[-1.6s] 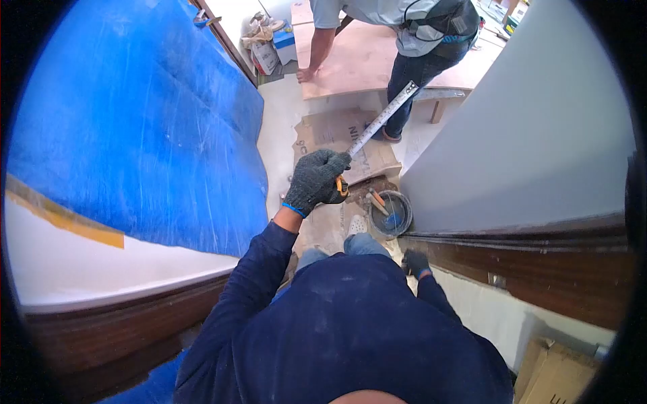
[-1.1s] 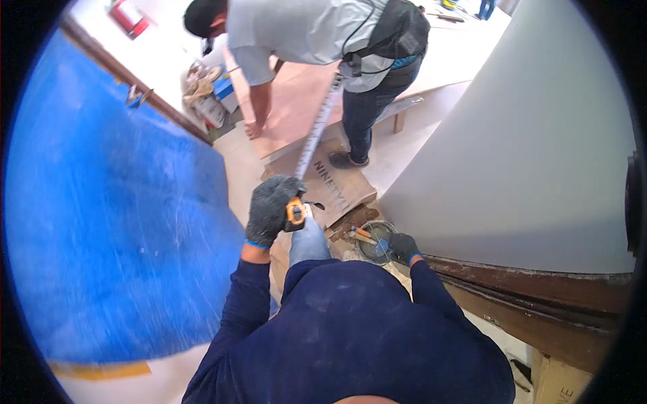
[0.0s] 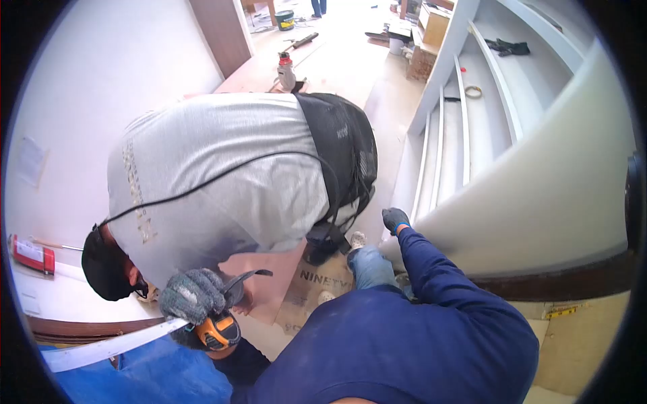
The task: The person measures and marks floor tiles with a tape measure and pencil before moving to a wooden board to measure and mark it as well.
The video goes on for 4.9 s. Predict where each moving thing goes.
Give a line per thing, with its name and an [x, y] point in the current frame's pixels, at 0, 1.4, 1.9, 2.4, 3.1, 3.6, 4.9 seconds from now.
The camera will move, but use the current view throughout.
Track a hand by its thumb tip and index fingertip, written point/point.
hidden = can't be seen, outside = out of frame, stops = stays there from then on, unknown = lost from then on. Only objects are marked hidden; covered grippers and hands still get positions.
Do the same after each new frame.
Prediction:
orange and black tape measure: [217, 332] outside outside [527, 403] outside [544, 399] outside
left hand: [184, 327]/[201, 321] outside outside [538, 395]/[536, 394] [542, 402]/[542, 402] [558, 391]/[556, 391] [524, 384]/[523, 386]
right hand: [383, 214]/[386, 218] [403, 393]/[401, 396] [410, 398]/[421, 393] outside/[508, 400] outside/[541, 403] [547, 399]/[546, 396] outside

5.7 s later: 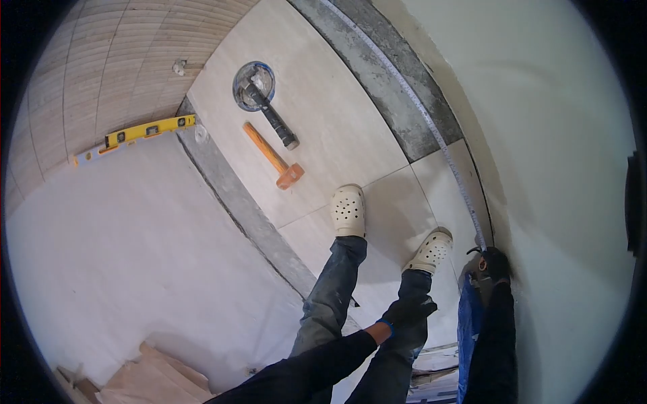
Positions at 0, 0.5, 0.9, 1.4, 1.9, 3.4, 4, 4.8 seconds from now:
orange and black tape measure: [484, 265] [482, 250] [481, 248] [480, 245] [479, 241] [485, 212] stops
right hand: [484, 254]/[485, 255] [480, 242]/[481, 242] [480, 240]/[480, 238] [479, 238]/[478, 240] [479, 233]/[479, 231] [483, 210]/[486, 209] stops

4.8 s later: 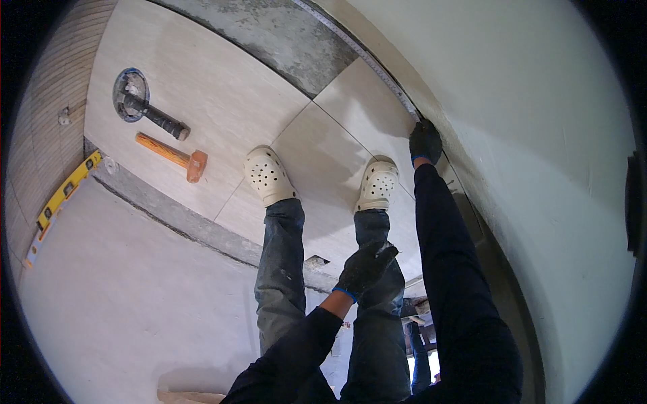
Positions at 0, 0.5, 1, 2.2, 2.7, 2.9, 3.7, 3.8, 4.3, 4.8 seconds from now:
left hand: [385, 257]/[389, 247] [395, 258]/[395, 249] [391, 253]/[395, 241] [400, 256]/[403, 245] [399, 249]/[400, 241] [399, 247]/[400, 241] [392, 239]/[395, 233] [395, 239]/[398, 237] [401, 243]/[405, 233] [404, 246]/[409, 238]

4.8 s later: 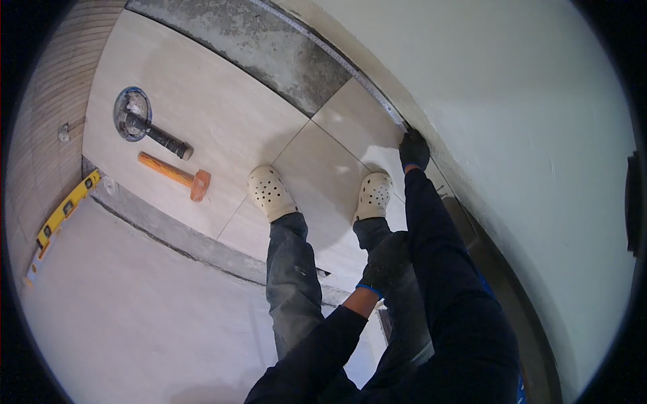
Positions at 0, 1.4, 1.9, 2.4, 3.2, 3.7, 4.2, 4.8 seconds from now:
short orange pencil: hidden hidden hidden [415, 142] [364, 83] [360, 81] stops
left hand: [406, 245]/[409, 237] [378, 117]/[385, 97] unknown
right hand: [407, 133]/[409, 130] [407, 136]/[409, 130] [406, 136]/[410, 132] [407, 131]/[413, 127] [369, 88]/[369, 80] stops

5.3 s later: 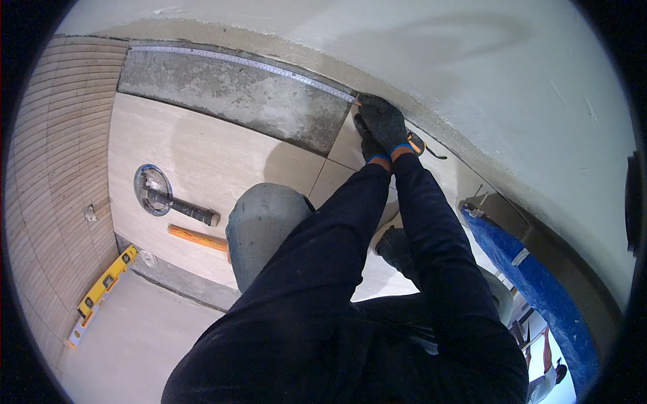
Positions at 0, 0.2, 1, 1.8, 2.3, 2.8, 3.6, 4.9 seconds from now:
orange and black tape measure: [414, 144] [414, 144] [411, 144] [397, 128] [397, 161] [389, 169] stops
short orange pencil: [358, 103] [357, 103] [397, 139] hidden hidden hidden hidden hidden
left hand: [359, 123]/[381, 117] [357, 125]/[379, 116] [397, 143]/[393, 115] [395, 139]/[393, 115] [379, 150]/[367, 134] [449, 214]/[447, 194] [477, 225]/[472, 212] [481, 230]/[475, 221]
right hand: [365, 106]/[365, 99] [365, 107]/[364, 99] [397, 132]/[392, 120] [394, 123]/[401, 121] [393, 168]/[391, 159] [390, 175]/[388, 166] stops

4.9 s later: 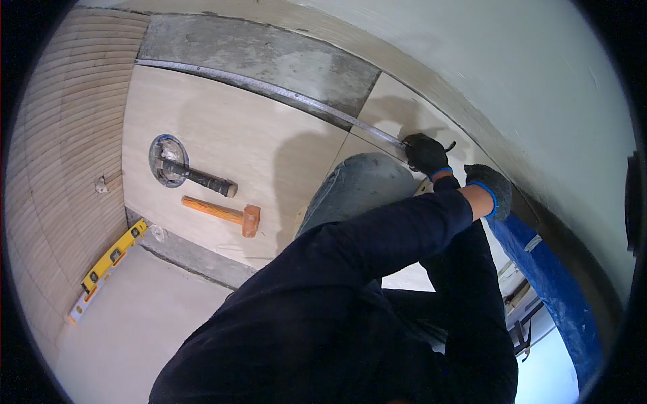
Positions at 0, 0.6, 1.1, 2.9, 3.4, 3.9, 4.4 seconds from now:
orange and black tape measure: [410, 149] [410, 149] [408, 148] [487, 330] hidden hidden hidden
left hand: [499, 207]/[493, 199] [501, 207]/[493, 197] [500, 208]/[493, 199] [372, 382]/[377, 360] unknown
right hand: [409, 149]/[408, 143] [408, 148]/[407, 143] [406, 148]/[408, 143] [485, 323]/[484, 307] unknown

